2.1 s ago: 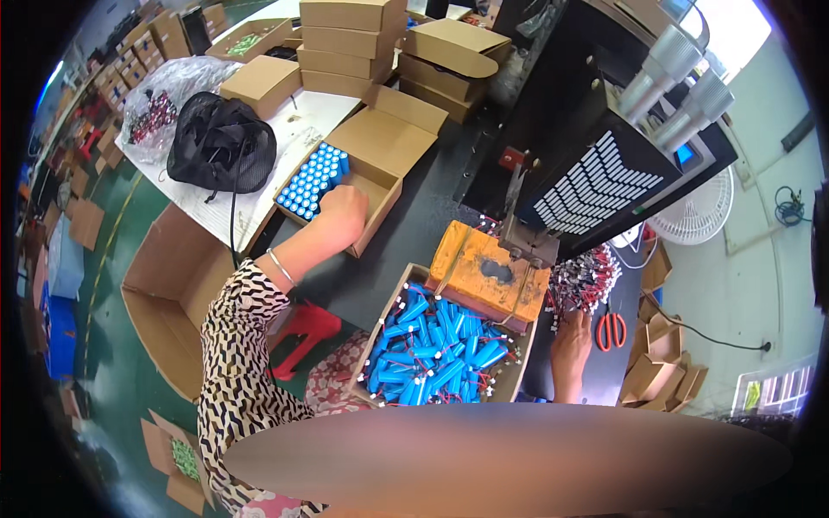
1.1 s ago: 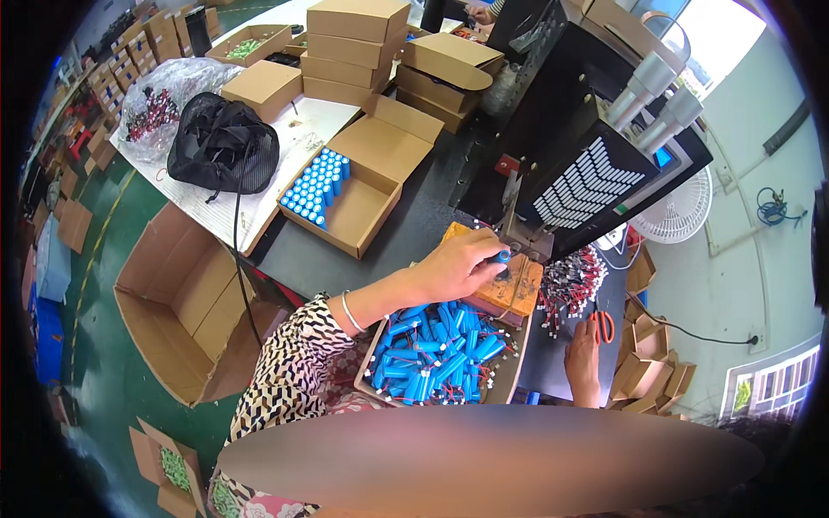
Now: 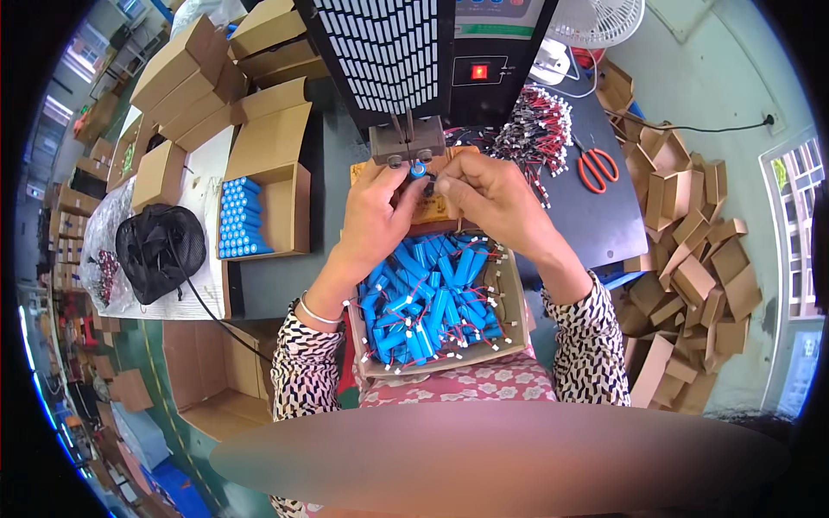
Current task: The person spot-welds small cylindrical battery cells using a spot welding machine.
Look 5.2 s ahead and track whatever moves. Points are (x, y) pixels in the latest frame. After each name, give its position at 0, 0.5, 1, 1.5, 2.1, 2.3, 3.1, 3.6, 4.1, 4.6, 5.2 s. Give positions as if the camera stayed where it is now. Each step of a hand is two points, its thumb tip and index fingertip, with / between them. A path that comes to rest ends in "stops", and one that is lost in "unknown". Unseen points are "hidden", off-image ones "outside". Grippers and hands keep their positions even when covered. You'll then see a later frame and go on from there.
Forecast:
red and black wire lead with white connector: (437, 177) (426, 168) (447, 177) (444, 195) (431, 173) hidden hidden hidden hidden hidden hidden
left hand: (420, 180)/(425, 160) (413, 184)/(411, 168) (414, 183)/(407, 175) (416, 175)/(403, 161) (417, 186)/(423, 164) (418, 184)/(425, 162) (293, 239)/(292, 228) (268, 214)/(265, 205) (278, 214)/(270, 193) (263, 204)/(254, 197) (277, 204)/(271, 197)
right hand: (444, 180)/(443, 185) (422, 171)/(426, 174) (459, 189)/(441, 165) (455, 218)/(449, 209) (431, 174)/(439, 176) (429, 170)/(436, 172) (525, 285)/(508, 271) (667, 323)/(560, 431) (719, 270)/(591, 428) (568, 213)/(568, 214) (567, 194)/(567, 179)

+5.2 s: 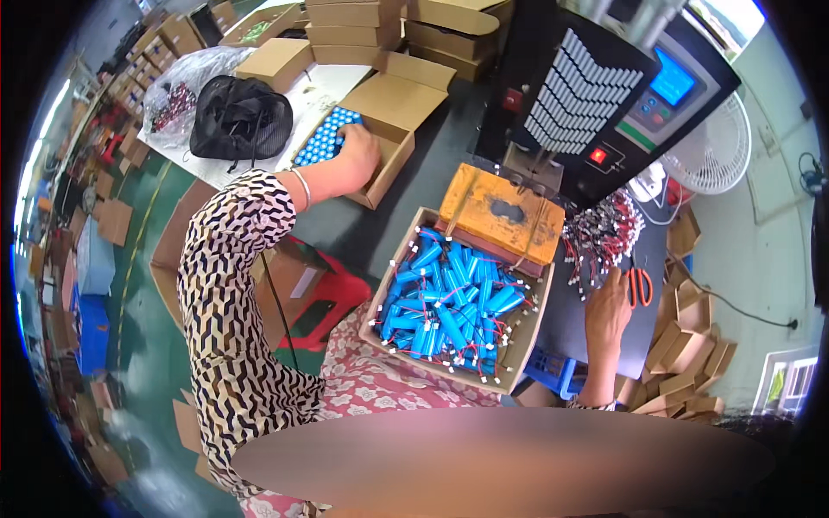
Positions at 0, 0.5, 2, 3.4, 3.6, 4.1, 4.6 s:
bunch of blue battery cells: hidden (465, 148) (482, 204) (485, 206) (486, 204) (484, 207) (468, 194)
left hand: (359, 153)/(357, 143) (484, 163)/(479, 144) (498, 208)/(502, 195) (504, 209)/(503, 193) (505, 207)/(513, 190) (495, 210)/(498, 190) (497, 196)/(497, 185)
right hand: (602, 290)/(608, 278) (601, 297)/(598, 290) (522, 202)/(519, 211) (524, 206)/(525, 210) (521, 202)/(525, 207) (526, 208)/(529, 206) (572, 311)/(577, 307)

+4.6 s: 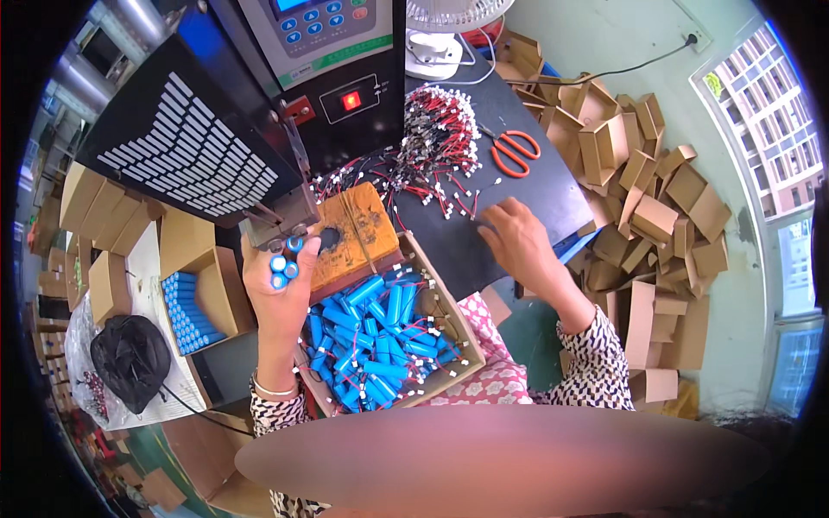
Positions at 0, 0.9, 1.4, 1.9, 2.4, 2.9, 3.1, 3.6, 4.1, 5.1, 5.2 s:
bunch of blue battery cells: (285, 263) (308, 253) (309, 258) (306, 255) (292, 241) (308, 255) (309, 261) (311, 258) (329, 336) (306, 259) (305, 258)
red and black wire lead with white connector: (478, 201) (353, 229) (328, 225) (341, 229) (336, 229) (331, 229) hidden hidden hidden hidden hidden
left hand: (306, 239)/(299, 228) (330, 238)/(317, 231) (325, 245)/(314, 229) (324, 238)/(315, 227) (312, 242)/(302, 232) (328, 240)/(319, 222) (324, 244)/(317, 223) (325, 242)/(314, 225) (340, 315)/(333, 292) (324, 248)/(317, 225) (325, 248)/(318, 226)
right hand: (475, 237)/(477, 229) (373, 229)/(366, 217) (328, 225)/(339, 231) (352, 233)/(340, 218) (380, 268)/(363, 255) (340, 227)/(341, 224) (328, 232)/(337, 228) (327, 225)/(335, 220) (495, 202)/(499, 198) (374, 247)/(370, 240) (368, 249)/(364, 241)

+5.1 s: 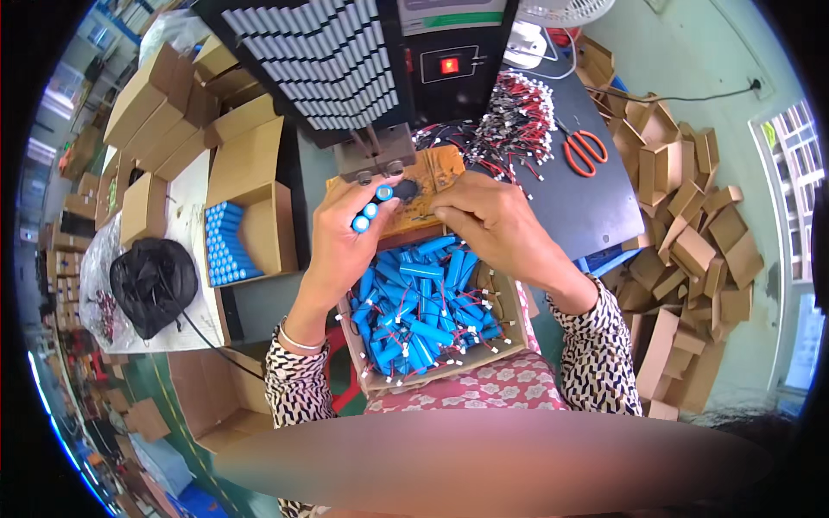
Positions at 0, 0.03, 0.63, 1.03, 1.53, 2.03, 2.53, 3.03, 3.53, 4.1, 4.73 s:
bunch of blue battery cells: (370, 210) (369, 209) (376, 204) (377, 204) (334, 207) (377, 204) (374, 205) (380, 296) (360, 209) (378, 200) (373, 200)
left hand: (390, 202)/(389, 179) (392, 202)/(389, 179) (390, 196)/(387, 178) (393, 196)/(382, 190) (363, 198)/(358, 194) (393, 195)/(390, 179) (389, 197)/(388, 176) (417, 289)/(417, 269) (383, 207)/(385, 190) (394, 196)/(393, 180) (391, 195)/(384, 185)
right hand: (445, 208)/(441, 201) (438, 209)/(435, 200) (403, 182)/(409, 185) (415, 196)/(415, 181) (427, 248)/(412, 225) (409, 190)/(414, 192) (402, 180)/(405, 170) (533, 173)/(528, 163) (540, 186)/(535, 168) (408, 189)/(410, 194) (415, 197)/(420, 185)

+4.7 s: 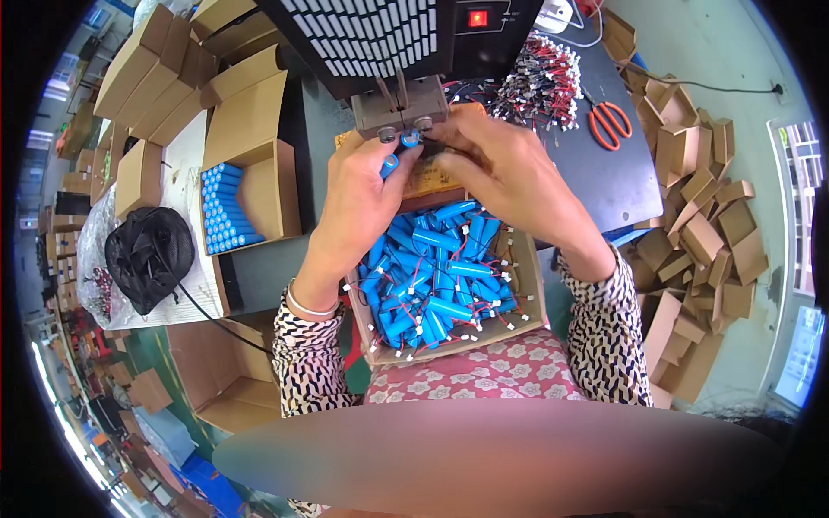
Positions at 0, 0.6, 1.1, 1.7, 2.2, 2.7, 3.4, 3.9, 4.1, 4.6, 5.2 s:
bunch of blue battery cells: (395, 157) (398, 156) (394, 158) (411, 241) (390, 156) (388, 145) (413, 143) (418, 136) (418, 143) (430, 144) (415, 147)
red and black wire lead with white connector: hidden hidden hidden hidden hidden (565, 141) (432, 140) (440, 132) (453, 139) (457, 162) (435, 142)
left hand: (416, 152)/(408, 140) (415, 158)/(414, 135) (412, 155)/(414, 129) (427, 239)/(415, 220) (402, 172)/(403, 143) (394, 156)/(391, 136) (412, 153)/(416, 128) (420, 151)/(423, 132) (418, 153)/(406, 155) (439, 158)/(427, 139) (417, 159)/(427, 133)
right hand: (446, 156)/(450, 143) (448, 166)/(446, 161) (429, 137)/(437, 146) (563, 141)/(551, 137) (551, 158)/(555, 145) (572, 151)/(578, 144) (435, 145)/(435, 146) (446, 135)/(444, 130) (483, 161)/(470, 133) (482, 158)/(467, 145) (432, 145)/(444, 149)

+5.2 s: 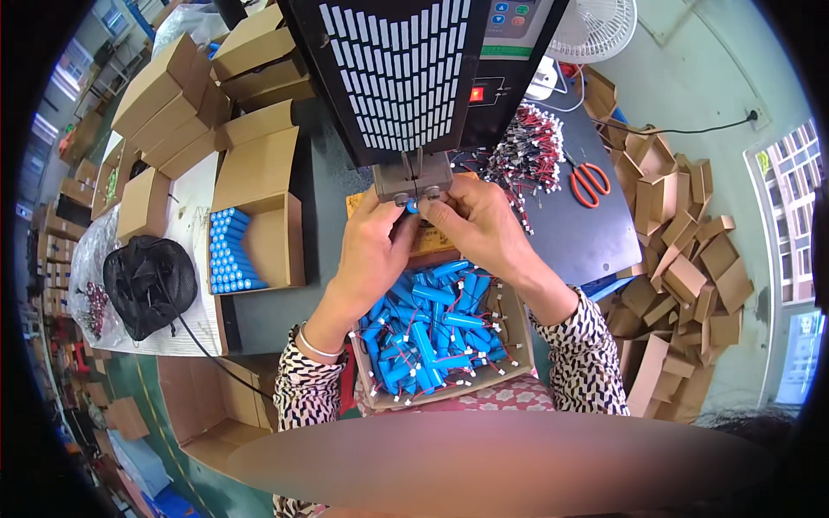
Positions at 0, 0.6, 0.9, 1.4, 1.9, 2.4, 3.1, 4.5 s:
bunch of blue battery cells: (411, 206) (417, 234) hidden hidden hidden hidden hidden hidden
bunch of blue battery cells: hidden hidden hidden hidden hidden (254, 218) (378, 219) (344, 219)
left hand: (412, 217)/(421, 194) (406, 239)/(405, 214) (281, 271)/(271, 260) (252, 268)/(244, 253) (242, 259)/(235, 258) (271, 230)/(264, 215) (405, 215)/(397, 194) (387, 216)/(371, 207)
right hand: (425, 204)/(436, 209) (439, 244)/(435, 234) (530, 251)/(526, 242) (534, 224)/(537, 214) (540, 225)/(539, 209) (545, 222)/(546, 221) (446, 211)/(445, 212) (452, 252)/(436, 235)

